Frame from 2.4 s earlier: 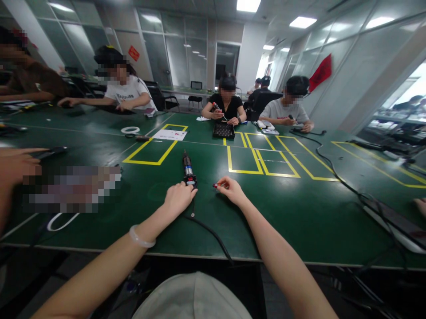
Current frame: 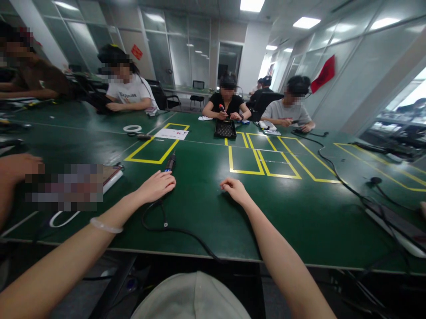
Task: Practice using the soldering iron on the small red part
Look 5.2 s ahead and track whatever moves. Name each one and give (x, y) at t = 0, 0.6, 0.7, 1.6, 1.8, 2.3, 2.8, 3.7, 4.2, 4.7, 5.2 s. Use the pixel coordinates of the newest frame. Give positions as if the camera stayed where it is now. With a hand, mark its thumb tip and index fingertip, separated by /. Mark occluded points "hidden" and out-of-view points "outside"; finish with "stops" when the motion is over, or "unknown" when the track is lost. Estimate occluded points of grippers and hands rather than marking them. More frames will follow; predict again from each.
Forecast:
black corded soldering iron with blue label: (168, 169) (139, 166) (139, 166) (135, 171) (135, 171) (135, 171) (135, 171) (135, 171) (135, 171) (144, 170) (187, 171)
left hand: (175, 186)/(175, 188) (139, 178)/(130, 174) (139, 177)/(129, 175) (217, 192)/(216, 189) (216, 192)/(215, 189) (214, 190)/(214, 186) (213, 188)/(213, 185) (208, 186)/(210, 185) (123, 188)/(116, 190) (151, 186)/(148, 190) (196, 192)/(192, 193)
right hand: (225, 186)/(220, 187) (223, 186)/(219, 188) (223, 186)/(219, 188) (216, 185)/(217, 190) (214, 188)/(216, 190) (215, 189)/(217, 186) (215, 189)/(216, 185) (214, 190)/(215, 186) (213, 191)/(215, 187) (213, 190)/(214, 187) (217, 188)/(217, 185)

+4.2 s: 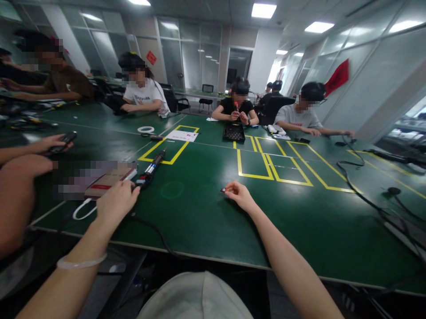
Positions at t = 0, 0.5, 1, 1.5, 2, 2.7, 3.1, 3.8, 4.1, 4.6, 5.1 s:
black corded soldering iron with blue label: (150, 169) (161, 170) (202, 173) (223, 177) (222, 176) (216, 173) (186, 169) (163, 167) (163, 171) stops
small red part: (224, 190) (223, 190) (225, 188) (228, 188) (227, 187) hidden hidden (153, 182) (169, 184) (197, 187) (226, 189)
left hand: (141, 186)/(135, 187) (166, 185)/(162, 189) (208, 193)/(204, 194) (227, 200)/(222, 199) (226, 192)/(217, 193) (223, 189)/(222, 190) (186, 187)/(188, 184) (157, 184)/(150, 178) (164, 174)/(160, 175) (226, 185)/(231, 183) (228, 193)/(230, 185)
right hand: (225, 193)/(226, 190) (225, 193)/(226, 189) (228, 191)/(228, 188) (230, 190)/(230, 188) (234, 189)/(231, 186) (234, 188)/(232, 184) (235, 188)/(232, 184) (234, 188)/(232, 185) (233, 189)/(231, 186) (232, 183)/(230, 189) (227, 191)/(230, 188)

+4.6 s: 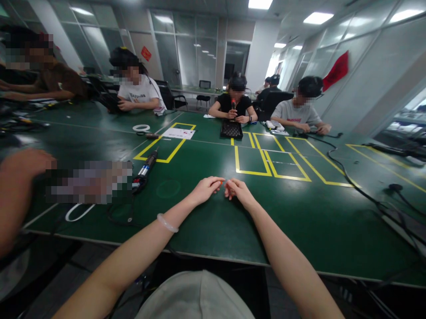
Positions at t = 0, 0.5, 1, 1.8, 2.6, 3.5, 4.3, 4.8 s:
black corded soldering iron with blue label: (144, 171) (144, 171) (144, 171) (144, 171) hidden (201, 173) (217, 176) (216, 166)
small red part: (192, 185) (222, 187) (222, 186) (221, 186) (220, 187) (222, 187) (225, 186) hidden
left hand: (221, 182)/(226, 181) (223, 191)/(225, 183) (222, 189)/(220, 187) (211, 182)/(211, 186) unknown
right hand: (227, 180)/(226, 187) (223, 189)/(225, 186) (224, 188)/(224, 184) (223, 189)/(224, 185) (221, 190)/(223, 187) (224, 189)/(225, 187) (227, 187)/(225, 186) (231, 186)/(228, 187)

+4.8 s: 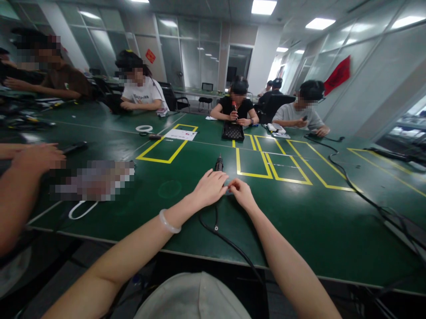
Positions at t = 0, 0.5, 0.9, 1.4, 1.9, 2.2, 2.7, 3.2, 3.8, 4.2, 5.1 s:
black corded soldering iron with blue label: (218, 168) (215, 173) (184, 171) (139, 168) (140, 166) (140, 174) stops
small red part: hidden hidden hidden hidden (142, 183) (185, 181) (205, 184) (224, 187) (223, 188) (222, 188) (220, 191)
left hand: (227, 187)/(227, 181) (223, 188)/(221, 190) (191, 188)/(193, 187) (146, 184)/(150, 178) (144, 183)/(138, 180) (186, 175)/(187, 175) (225, 189)/(228, 183) (222, 186)/(222, 187) (223, 190)/(222, 187) (212, 186)/(213, 179) (140, 195)/(133, 203)
right hand: (232, 188)/(229, 189) (232, 187)/(229, 188) (231, 189)/(228, 189) (230, 189)/(227, 190) (231, 190)/(227, 190) (229, 189)/(227, 189) (225, 186)/(224, 191) (225, 188)/(225, 186) (223, 192)/(224, 187) stops

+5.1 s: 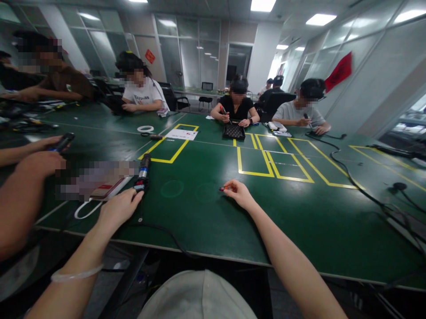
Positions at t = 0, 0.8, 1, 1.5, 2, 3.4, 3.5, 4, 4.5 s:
black corded soldering iron with blue label: (142, 174) (205, 175) (218, 175) (223, 175) (223, 175) (171, 169) (161, 169) (144, 167) (144, 168)
small red part: (222, 189) (224, 187) (227, 186) (229, 186) (228, 187) hidden hidden (144, 183) (146, 183)
left hand: (144, 193)/(137, 201) (207, 196)/(203, 197) (221, 197)/(216, 196) (227, 198)/(223, 196) (223, 188)/(217, 189) (170, 188)/(177, 184) (160, 188)/(168, 183) (148, 188)/(150, 173) (148, 186)/(142, 179)
right hand: (224, 191)/(225, 188) (227, 189)/(227, 187) (229, 188)/(230, 186) (230, 188)/(230, 186) (235, 184)/(233, 185) (231, 186)/(230, 186) stops

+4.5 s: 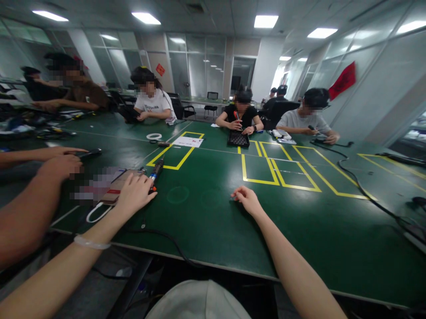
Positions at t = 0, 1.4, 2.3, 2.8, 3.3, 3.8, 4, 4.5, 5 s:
black corded soldering iron with blue label: (154, 175) (155, 178) (155, 178) (155, 178) (169, 179) (181, 180) (201, 180) (227, 182) (226, 184)
small red part: (154, 189) (232, 190) (231, 192) (230, 193) (229, 194) (230, 194) (229, 195) (235, 192) (233, 192)
left hand: (156, 191)/(151, 185) (232, 191)/(233, 191) (226, 190)/(227, 188) (151, 195)/(148, 191) unknown

